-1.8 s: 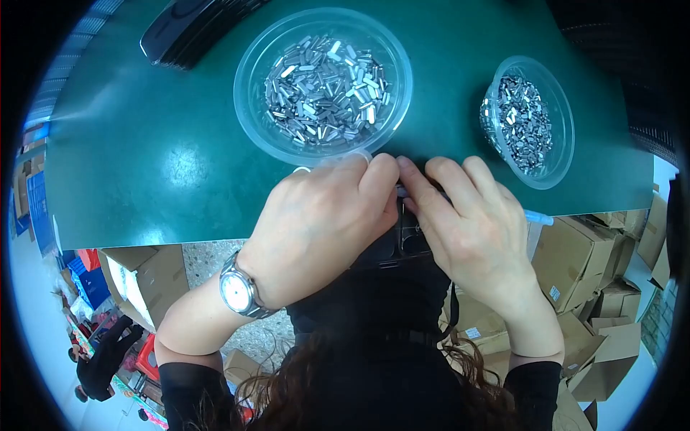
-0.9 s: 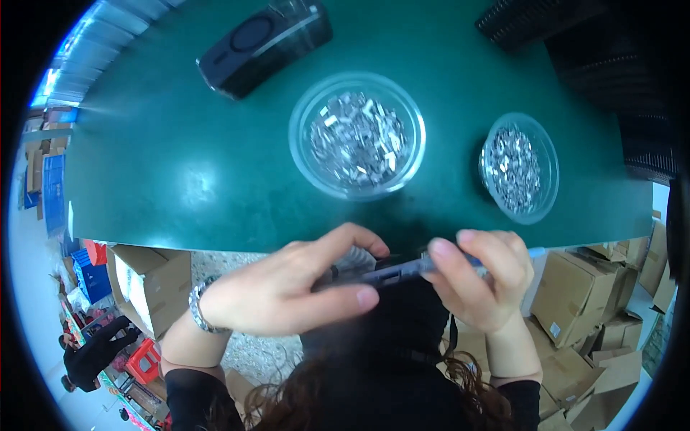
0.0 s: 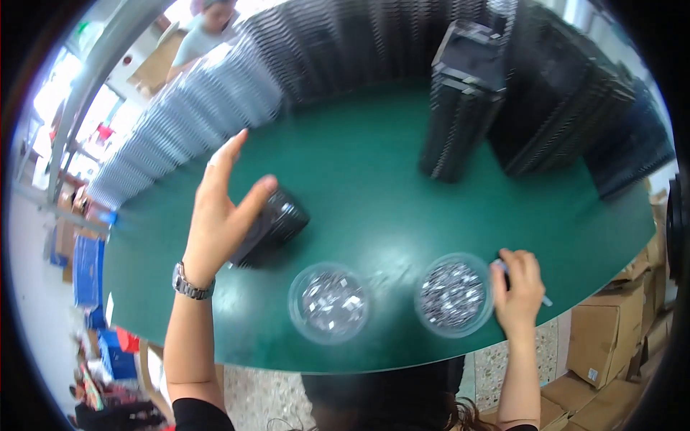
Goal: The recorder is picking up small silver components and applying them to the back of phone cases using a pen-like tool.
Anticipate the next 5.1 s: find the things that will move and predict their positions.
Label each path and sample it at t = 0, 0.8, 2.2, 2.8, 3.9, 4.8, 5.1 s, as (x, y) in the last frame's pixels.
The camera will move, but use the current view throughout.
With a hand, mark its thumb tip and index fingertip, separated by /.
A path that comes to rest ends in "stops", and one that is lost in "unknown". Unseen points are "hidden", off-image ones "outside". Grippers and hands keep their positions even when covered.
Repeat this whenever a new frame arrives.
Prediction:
pale blue pen-like tool: (507, 270) (512, 265) (452, 296) hidden (403, 231) (544, 233) (519, 248)
clear bowl of long silver components: (329, 303) (329, 303) (329, 303) (348, 244) (363, 235) (383, 152) (383, 152)
clear bowl of short silver components: (455, 294) (455, 294) (455, 294) (455, 294) (455, 294) (455, 294) (469, 224)
dark phone case with clear rim: (470, 54) (291, 114) (295, 320) (365, 357) (369, 363) stops
heap of long silver components: (333, 301) (333, 301) (333, 301) (356, 237) (347, 264) (348, 269) (348, 269)
heap of short silver components: (452, 294) (452, 294) (452, 294) (452, 294) (452, 294) (452, 294) (466, 228)
left hand: (268, 184)/(243, 134) (248, 126)/(274, 53) (283, 339)/(288, 307) (346, 345)/(349, 338) (365, 350)/(357, 344) (361, 353)/(358, 347) (358, 352)/(354, 348)
right hand: (498, 266)/(505, 253) (502, 260)/(510, 248) (422, 262)/(426, 241) (378, 245)/(375, 195) (395, 235)/(388, 188) (510, 214)/(520, 202) (495, 231)/(490, 206)

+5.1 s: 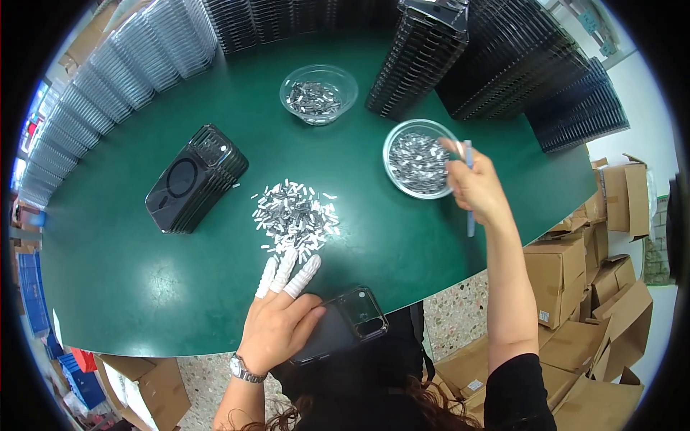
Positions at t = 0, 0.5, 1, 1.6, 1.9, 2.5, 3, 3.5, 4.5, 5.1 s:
pale blue pen-like tool: (469, 185) (478, 164) (500, 159) (426, 205) (361, 192) (396, 218) (362, 268) (351, 268) (439, 252) (436, 252)
clear bowl of short silver components: (420, 159) (441, 157) (461, 151) (472, 156) stops
dark phone case with clear rim: (334, 326) (335, 327) (338, 326) (331, 319) (327, 308) (331, 307) (330, 307) (330, 307) (342, 307) (342, 305)
heap of short silver components: (418, 163) (424, 169) (403, 181) stops
left hand: (319, 311)/(313, 307) (320, 311)/(314, 305) (322, 311)/(317, 305) (304, 306)/(317, 285) (312, 284)/(318, 278) (319, 278)/(324, 275) (317, 281)/(320, 274) (319, 281)/(318, 273) (335, 279)/(328, 276) (329, 279)/(320, 280)
right hand: (444, 169)/(435, 147) (471, 163)/(467, 130) (491, 155)/(489, 126) (394, 200)/(388, 191) (345, 194)/(346, 189) (356, 236)/(355, 237) (349, 273)/(345, 268) (347, 273)/(341, 265) (361, 279)/(345, 256) (357, 275)/(347, 261)

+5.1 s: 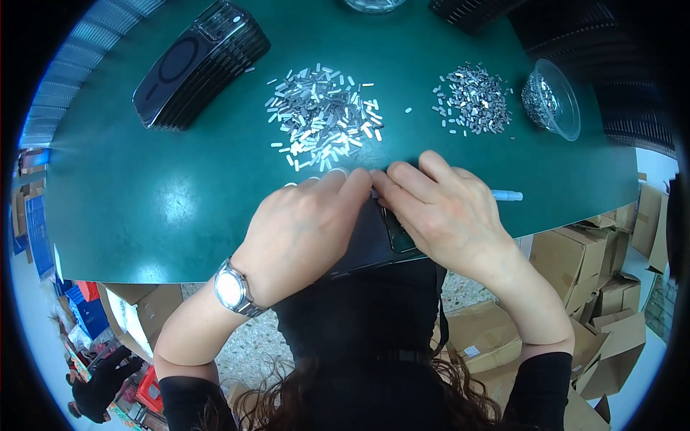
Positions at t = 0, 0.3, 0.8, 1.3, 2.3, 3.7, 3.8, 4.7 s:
pale blue pen-like tool: (500, 195) (502, 195) (435, 109) (409, 200) (417, 196) (510, 204) (533, 204) (508, 198)
dark phone case with clear rim: (369, 237) (370, 237) (356, 241) (357, 243) (361, 245) (349, 242) (340, 226) (192, 39)
left hand: (358, 200)/(346, 199) (358, 198)/(349, 193) (359, 206)/(353, 201) (359, 195)/(350, 193) (371, 205)/(354, 196) (350, 215)/(338, 195) (359, 258)/(347, 208) (204, 78)/(183, 30)
right hand: (395, 201)/(386, 180) (391, 202)/(384, 178) (421, 114)/(413, 101) (402, 203)/(404, 192) (404, 206)/(398, 178) (404, 204)/(390, 179) (418, 198)/(402, 177) (419, 177)/(402, 157)

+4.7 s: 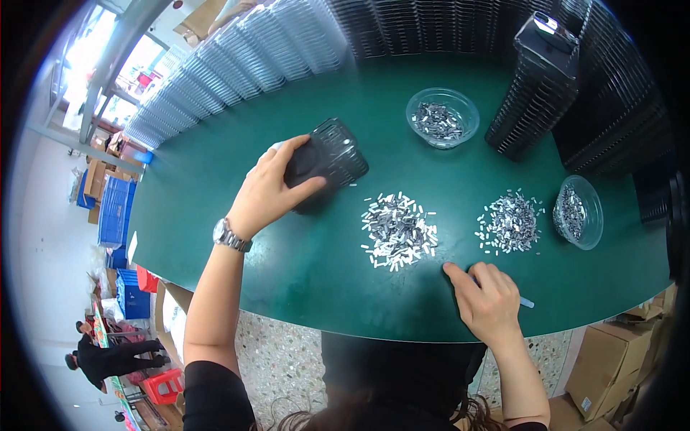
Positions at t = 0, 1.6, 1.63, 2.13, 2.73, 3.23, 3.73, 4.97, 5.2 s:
pale blue pen-like tool: (524, 302) (518, 301) (515, 299) (507, 254) (480, 280) (446, 304) (452, 297) (462, 267) (481, 259)
dark phone case with clear rim: (315, 153) (300, 163) stops
dark phone case with clear rim: (548, 43) hidden hidden (403, 325) (414, 322) (413, 324) (406, 330) (403, 323) (404, 323)
left hand: (320, 183)/(306, 137) (571, 3)/outside (570, 6)/outside (402, 295)/(403, 291) (419, 289)/(418, 291) (414, 295)/(412, 293) (420, 303)/(407, 296) (400, 299)/(398, 296) (403, 298)/(397, 294)
right hand: (459, 282)/(448, 266) (448, 281)/(446, 258) (451, 279)/(451, 256) (495, 252)/(493, 246) (468, 280)/(468, 272) (446, 301)/(446, 294) (439, 306)/(442, 288) (450, 269)/(448, 258) (464, 255)/(465, 251)

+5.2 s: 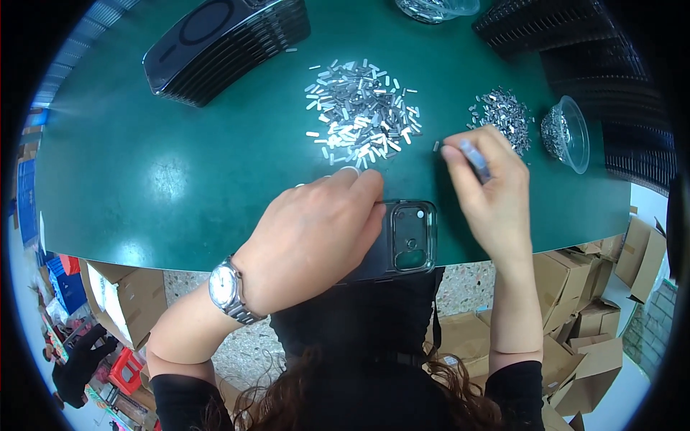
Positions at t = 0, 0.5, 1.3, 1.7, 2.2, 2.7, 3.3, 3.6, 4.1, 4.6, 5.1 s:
pale blue pen-like tool: (477, 159) (459, 149) (416, 208) (512, 221) (542, 230) (459, 195) (507, 219) (489, 220) (493, 222) (441, 186) (429, 147)
dark phone case with clear rim: (374, 246) (372, 247) (375, 249) (376, 247) (360, 244) (374, 146) (224, 12) (205, 17) stops
dark phone case with clear rim: hidden hidden hidden hidden hidden hidden hidden hidden hidden (342, 34) (320, 239)
left hand: (374, 211)/(364, 205) (370, 207)/(360, 200) (371, 207)/(360, 195) (374, 205)/(357, 197) (367, 271)/(362, 221) (372, 191)/(337, 102) (220, 54)/outside unknown
right hand: (453, 152)/(452, 147) (450, 151)/(448, 145) (405, 210)/(409, 195) (400, 212)/(403, 195) (408, 233)/(424, 216) (441, 201)/(421, 171) (429, 198)/(414, 175) (416, 200)/(401, 175) (413, 201)/(402, 174) (426, 187)/(430, 156) (412, 144)/(421, 148)

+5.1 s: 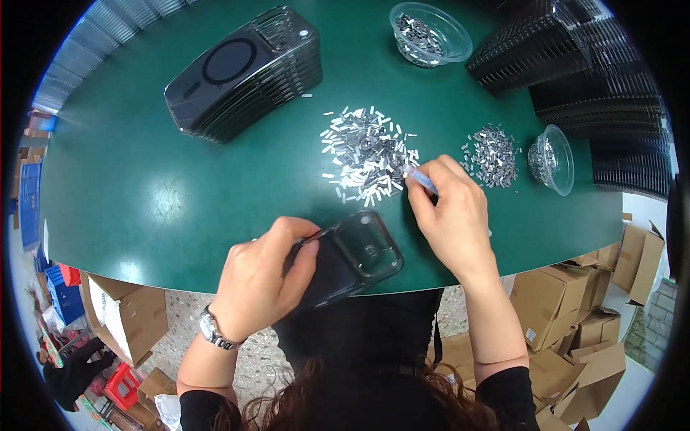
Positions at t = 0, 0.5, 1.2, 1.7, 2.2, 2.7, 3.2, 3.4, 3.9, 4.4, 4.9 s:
pale blue pen-like tool: (427, 183) (406, 241) (407, 231) (485, 249) (469, 211) (480, 194) (434, 244) (432, 249) (440, 236) (443, 237) (509, 247)
dark phone case with clear rim: (332, 266) (364, 265) (371, 267) (369, 263) (387, 269) (393, 261) (392, 264) stops
left hand: (306, 244)/(311, 227) (350, 233)/(349, 228) (369, 232)/(353, 229) (367, 231)/(354, 227) (385, 249)/(397, 236) (399, 232)/(400, 227) (395, 224)/(390, 222) (397, 225)/(389, 224) (401, 229)/(391, 222) (407, 234)/(394, 226) (400, 232)/(389, 230)
right hand: (412, 181)/(420, 185) (391, 238)/(397, 228) (395, 237)/(399, 222) (391, 234)/(398, 230) (469, 201)/(466, 180) (466, 193)/(466, 187) (427, 236)/(431, 229) (429, 238)/(432, 233) (429, 235)/(435, 226) (429, 240)/(434, 222) (423, 239)/(427, 225)

